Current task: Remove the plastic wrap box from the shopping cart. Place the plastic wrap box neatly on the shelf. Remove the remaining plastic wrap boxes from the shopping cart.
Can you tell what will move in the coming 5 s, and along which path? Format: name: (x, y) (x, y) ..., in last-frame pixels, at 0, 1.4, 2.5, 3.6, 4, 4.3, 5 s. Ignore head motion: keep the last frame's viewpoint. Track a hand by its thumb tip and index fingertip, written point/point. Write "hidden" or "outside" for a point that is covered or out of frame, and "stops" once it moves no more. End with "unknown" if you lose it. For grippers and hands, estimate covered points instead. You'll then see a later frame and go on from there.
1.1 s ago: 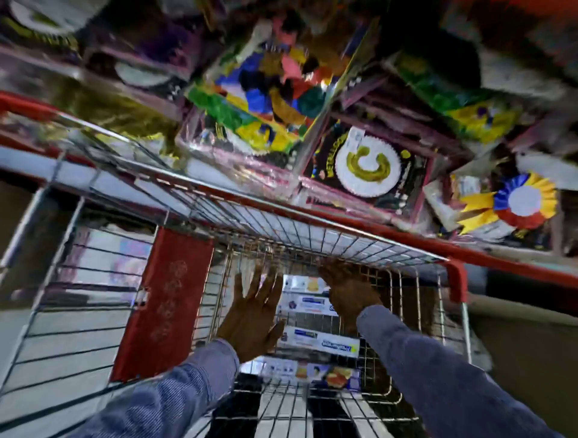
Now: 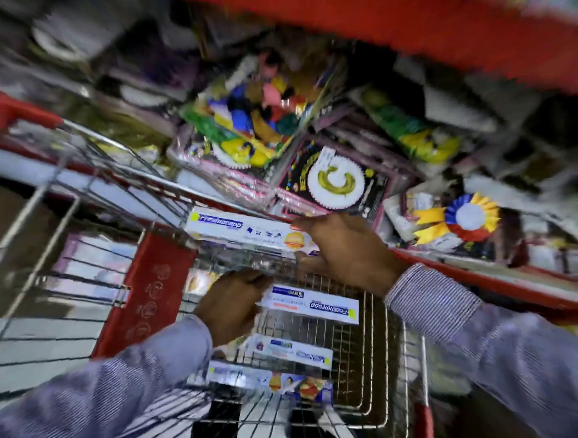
white Freshwrapp box: (260, 232) outside outside hidden hidden hidden hidden
white Freshwrapp box: (280, 299) outside outside hidden hidden hidden outside
white Freshwrapp box with yellow food picture: (278, 349) (278, 349) (278, 349) (278, 349) (275, 340) (288, 319) (262, 111)
white Freshwrapp box with burger picture: (269, 381) (269, 381) (269, 381) (269, 381) (269, 381) (269, 381) (270, 266)
left hand: (247, 317)/(268, 282) outside outside (254, 333)/(250, 291) (234, 381)/(245, 364) (245, 382)/(256, 366) (245, 283)/(253, 219)
right hand: (291, 260)/(290, 225) outside outside (301, 340)/(292, 300) (282, 349)/(280, 328) (293, 330)/(292, 306) (315, 154)/(319, 126)

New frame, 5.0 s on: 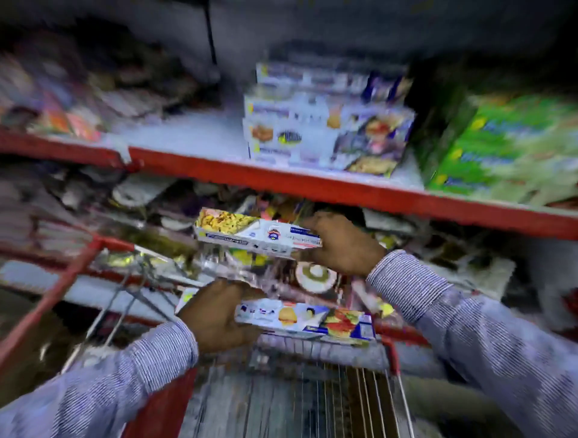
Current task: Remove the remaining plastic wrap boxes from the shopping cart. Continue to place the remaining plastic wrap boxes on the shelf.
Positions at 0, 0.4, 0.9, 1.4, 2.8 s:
white Freshwrapp box with yellow food picture: (269, 236) (305, 80) (329, 81) (338, 64) (332, 58)
white Freshwrapp box with burger picture: (278, 317) (305, 162) (325, 123) (335, 84) (328, 83)
left hand: (263, 332)/(263, 295) (283, 174)/(285, 148) (307, 131)/(311, 114) (322, 84)/(325, 68) (308, 103)/(307, 67)
right hand: (297, 254)/(298, 239) (329, 107)/(342, 100) (340, 79)/(339, 65) (359, 54)/(353, 57) (358, 102)/(378, 59)

